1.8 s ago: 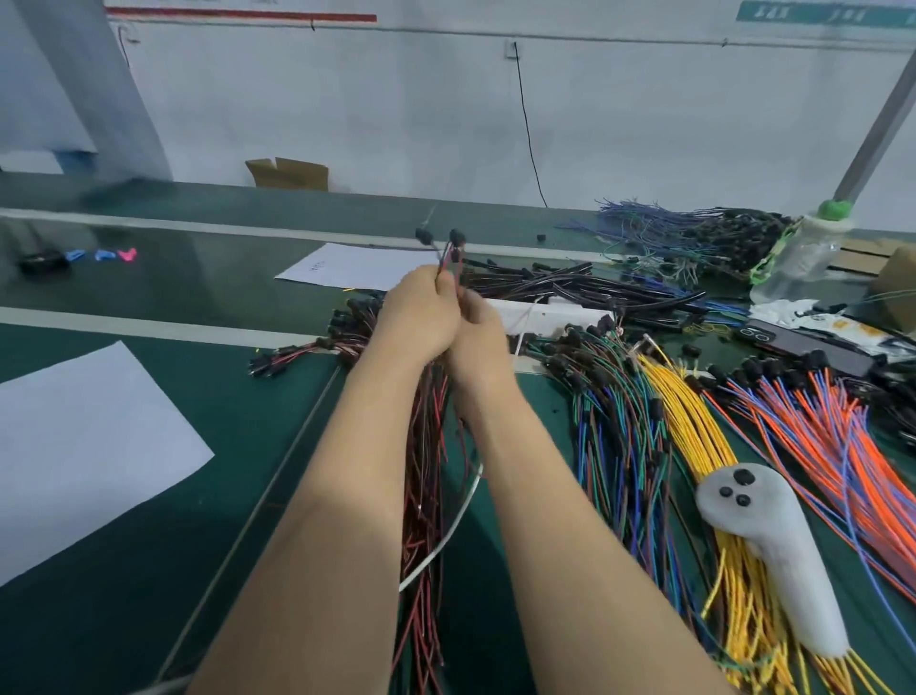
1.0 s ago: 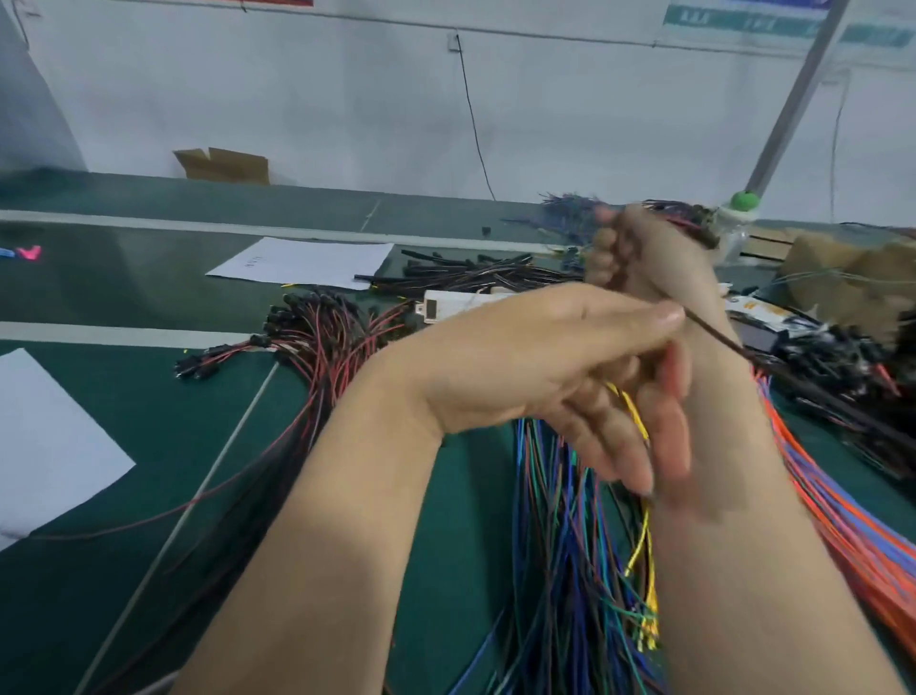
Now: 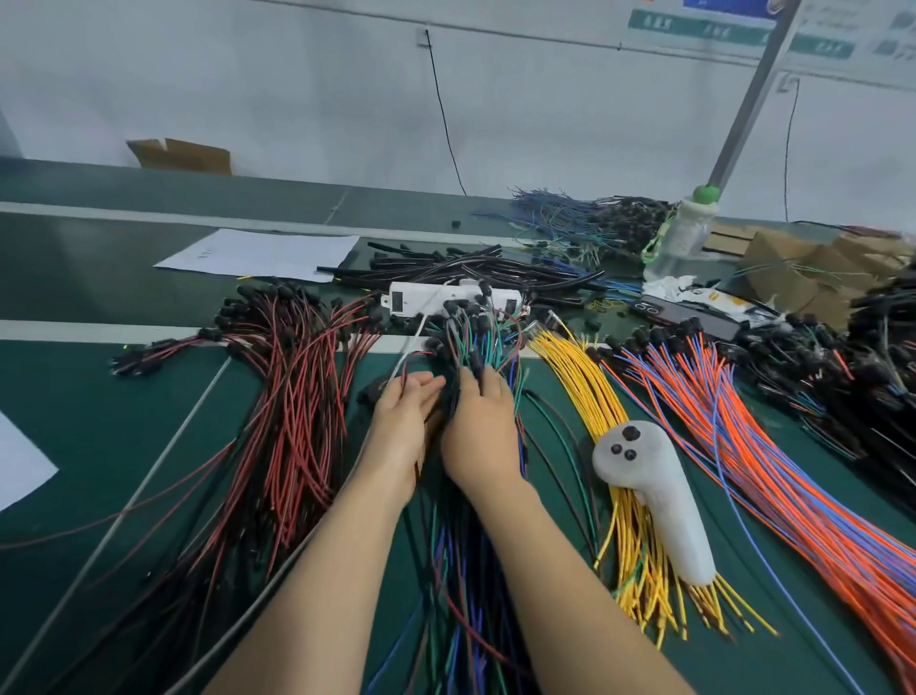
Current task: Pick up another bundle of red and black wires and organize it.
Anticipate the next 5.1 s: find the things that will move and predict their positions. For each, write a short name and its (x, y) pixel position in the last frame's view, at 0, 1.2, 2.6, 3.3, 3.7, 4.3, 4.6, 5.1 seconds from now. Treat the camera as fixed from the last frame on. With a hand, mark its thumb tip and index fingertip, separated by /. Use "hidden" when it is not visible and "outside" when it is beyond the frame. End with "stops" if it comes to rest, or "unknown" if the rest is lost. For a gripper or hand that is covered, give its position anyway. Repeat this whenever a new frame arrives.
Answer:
bundle of multicolored wires with black connectors: (426, 430) (447, 432) (451, 420) (432, 454) (437, 397) (432, 385) (447, 435) (458, 443)
left hand: (416, 380)/(436, 375) (482, 408)/(478, 413) (434, 365)/(467, 370) (447, 385)/(458, 393) (440, 312)/(469, 322) (450, 263)/(473, 277) (447, 389)/(462, 404) (468, 400)/(471, 407)
right hand: (459, 404)/(469, 358) (504, 381)/(505, 397) (473, 314)/(462, 330) (502, 376)/(502, 361) (459, 330)/(447, 311) (497, 304)/(472, 317) (471, 375)/(468, 385) (493, 379)/(492, 385)

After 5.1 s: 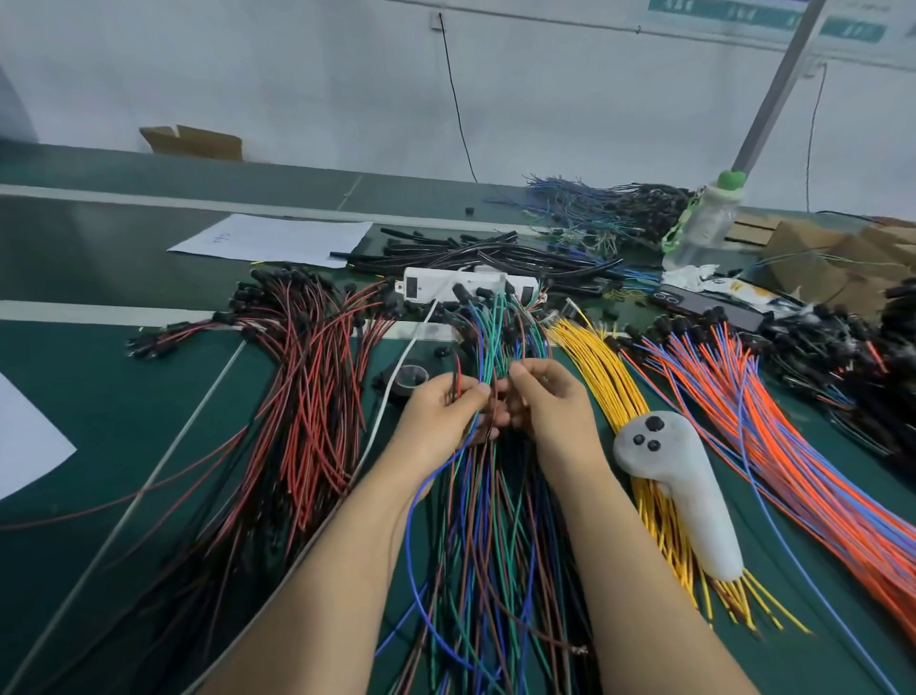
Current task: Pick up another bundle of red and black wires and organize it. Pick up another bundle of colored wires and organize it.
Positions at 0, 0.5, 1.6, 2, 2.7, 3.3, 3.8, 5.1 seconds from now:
bundle of multicolored wires with black connectors: (475, 430) (479, 425) (469, 428) (475, 426) (484, 426) (487, 419) (490, 414) (479, 418)
left hand: (485, 387)/(489, 394) (493, 391)/(496, 401) (486, 377)/(492, 387) (487, 379)/(492, 386) (503, 391)/(500, 406) (509, 394)/(495, 399) (496, 391)/(504, 400) (490, 377)/(497, 388)
right hand: (511, 366)/(510, 372) (494, 364)/(495, 377) (493, 372)/(493, 385) (495, 371)/(499, 385) (516, 361)/(511, 367) (513, 369)/(515, 386) (521, 359)/(510, 369) (506, 358)/(501, 375)

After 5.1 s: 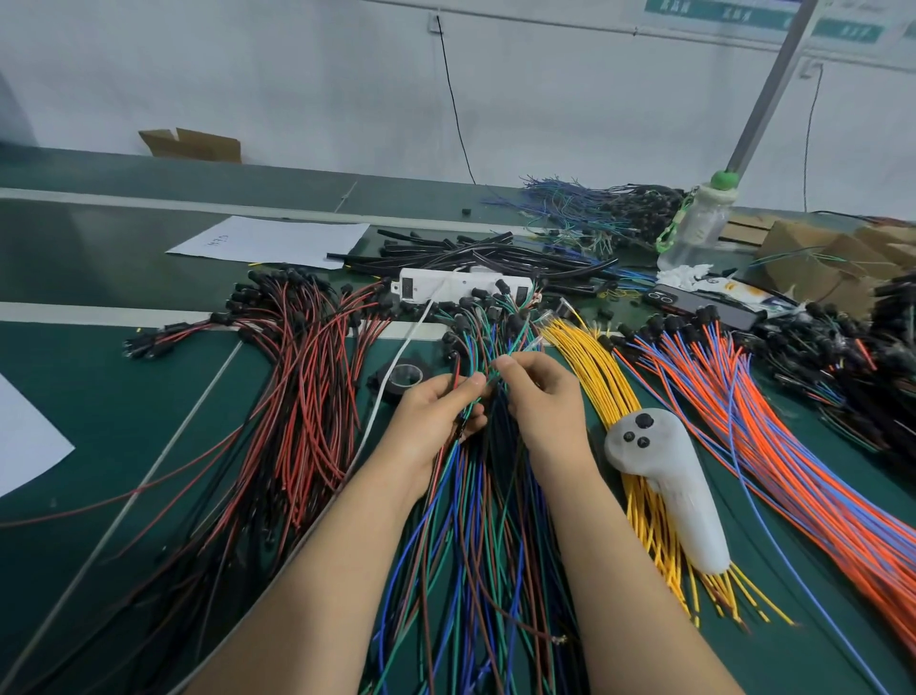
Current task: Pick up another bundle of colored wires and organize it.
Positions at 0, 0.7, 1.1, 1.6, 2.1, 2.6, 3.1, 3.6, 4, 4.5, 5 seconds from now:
bundle of multicolored wires with black connectors: (472, 416) (473, 416) (473, 417) (475, 412) (475, 412) (478, 411) (480, 413) (501, 427) (473, 416) (445, 412) (475, 416)
left hand: (483, 376)/(489, 386) (481, 381)/(498, 390) (480, 380)/(495, 384) (484, 391)/(497, 393) (480, 378)/(487, 397) (478, 382)/(487, 395) (493, 394)/(500, 406) (456, 366)/(486, 383) (466, 349)/(498, 353) (435, 310)/(454, 323) (484, 312)/(496, 310)
right hand: (499, 357)/(494, 373) (488, 366)/(480, 384) (495, 365)/(494, 373) (488, 367)/(492, 384) (497, 363)/(496, 374) (502, 368)/(502, 383) (486, 364)/(511, 378) (536, 379)/(545, 369) (475, 356)/(472, 354) (545, 376)/(525, 357) (569, 404)/(587, 388)

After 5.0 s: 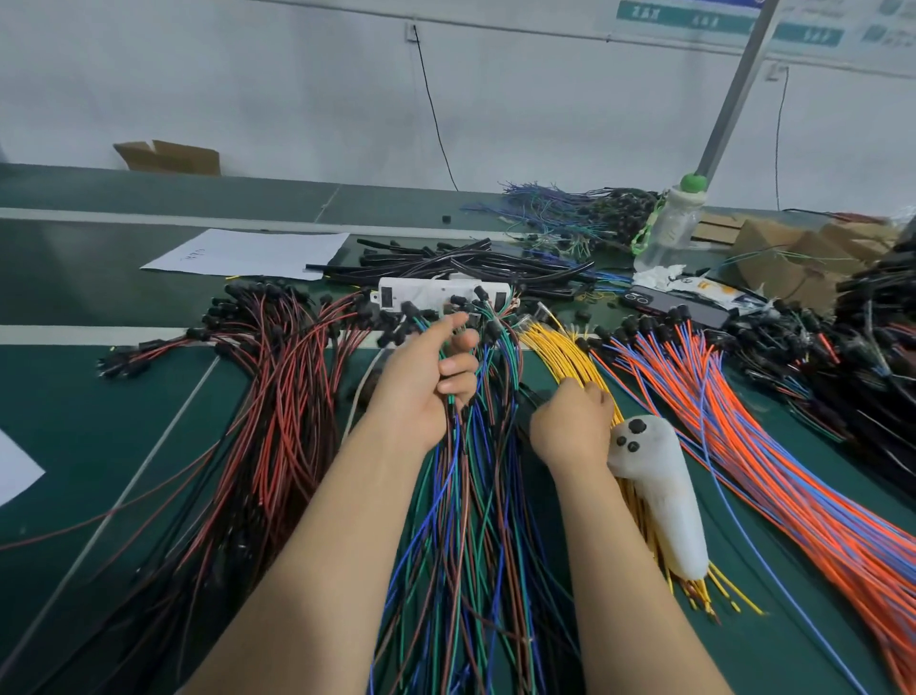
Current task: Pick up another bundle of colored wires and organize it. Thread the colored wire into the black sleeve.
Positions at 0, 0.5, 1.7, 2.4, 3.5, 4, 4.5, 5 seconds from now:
bundle of multicolored wires with black connectors: (452, 423) (468, 429) (539, 332) (641, 402) (531, 321) (577, 335) (562, 363) (579, 395)
left hand: (458, 320)/(470, 318) (481, 356)/(487, 353) (561, 214)/(560, 193) (654, 324)/(672, 325) (506, 323)/(507, 367) (495, 396)/(495, 420) (471, 377)/(479, 411) (476, 388)/(489, 387)
right hand: (546, 407)/(564, 390) (547, 404)/(556, 390) (685, 389)/(700, 386) (651, 335)/(648, 331) (576, 228)/(561, 266) (554, 306)/(528, 340) (531, 332)/(505, 361) (622, 358)/(583, 370)

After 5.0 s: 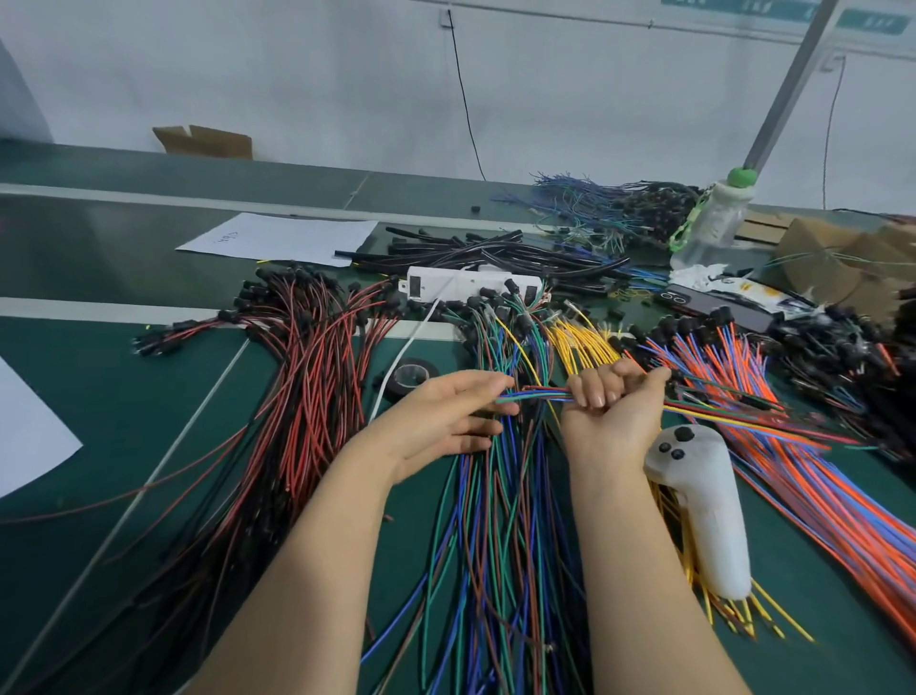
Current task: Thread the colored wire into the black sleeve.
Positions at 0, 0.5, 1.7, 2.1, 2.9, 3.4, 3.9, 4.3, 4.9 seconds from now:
left hand: (508, 385)/(520, 384) (487, 376)/(491, 377) (482, 370)/(500, 384) (499, 394)/(504, 399) (503, 391)/(505, 419) (496, 390)/(503, 408) (514, 387)/(522, 399) (482, 396)/(478, 416) (528, 412)/(523, 433)
right hand: (662, 361)/(621, 371) (659, 367)/(620, 374) (643, 364)/(610, 374) (646, 360)/(605, 373) (657, 365)/(618, 375) (658, 366)/(617, 374) (626, 368)/(595, 376) (643, 352)/(593, 369) (640, 361)/(606, 372)

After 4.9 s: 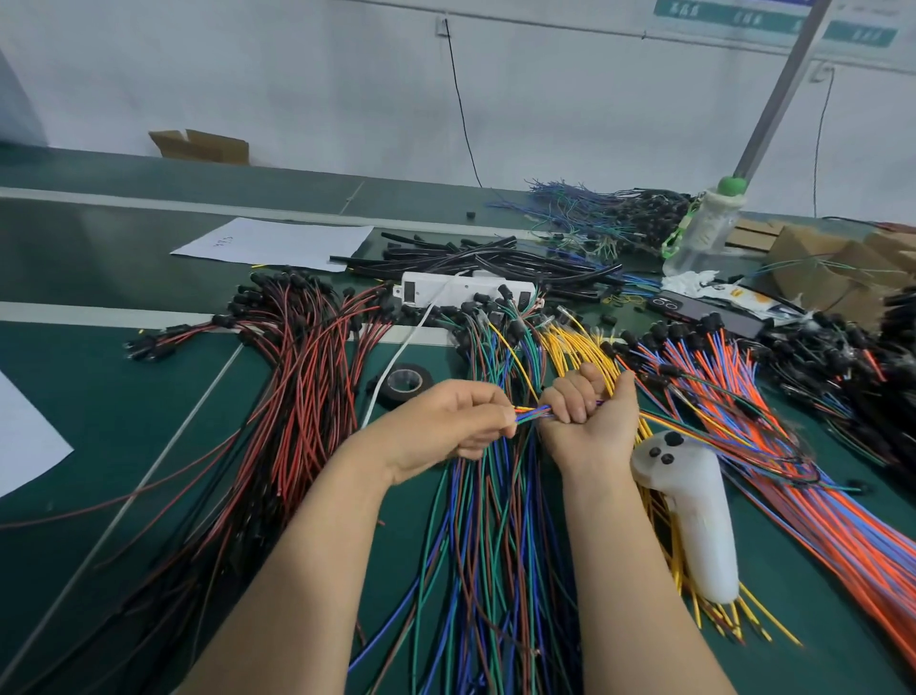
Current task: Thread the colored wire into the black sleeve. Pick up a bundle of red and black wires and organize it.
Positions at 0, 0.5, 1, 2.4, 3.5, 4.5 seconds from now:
left hand: (520, 417)/(514, 437) (465, 348)/(487, 361) (531, 397)/(532, 392) (503, 393)/(526, 387) (504, 397)/(511, 398) (505, 395)/(505, 406)

